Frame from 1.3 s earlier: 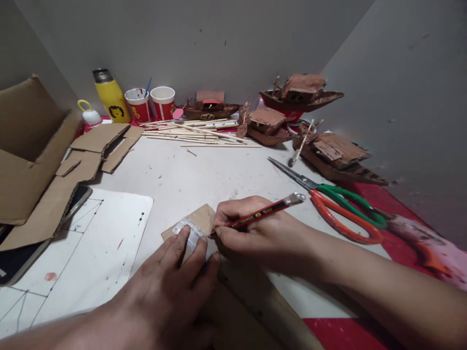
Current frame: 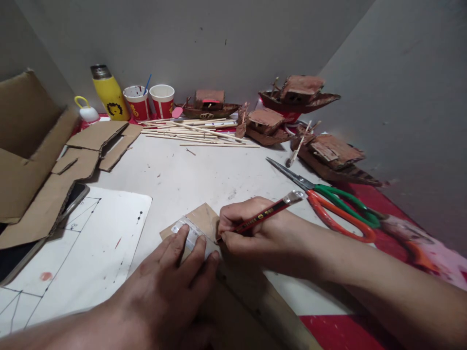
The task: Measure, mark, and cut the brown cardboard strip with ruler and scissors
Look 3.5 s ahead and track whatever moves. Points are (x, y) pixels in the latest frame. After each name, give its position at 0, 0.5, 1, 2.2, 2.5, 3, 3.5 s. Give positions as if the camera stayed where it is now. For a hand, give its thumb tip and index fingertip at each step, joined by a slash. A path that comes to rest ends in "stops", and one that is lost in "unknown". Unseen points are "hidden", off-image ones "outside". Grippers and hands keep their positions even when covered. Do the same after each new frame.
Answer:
red pencil: (259, 217) (260, 217) (262, 219) (268, 199) (259, 205) (249, 212) (241, 214)
metal ruler: (192, 236) (192, 236) (192, 236) (189, 245) (189, 245) (191, 241) (191, 239)
right hand: (223, 238)/(240, 248) (227, 240)/(238, 249) (231, 238)/(240, 248) (220, 214)/(218, 214) (211, 222)/(206, 219) (205, 219)/(198, 223) (201, 219)/(192, 222)

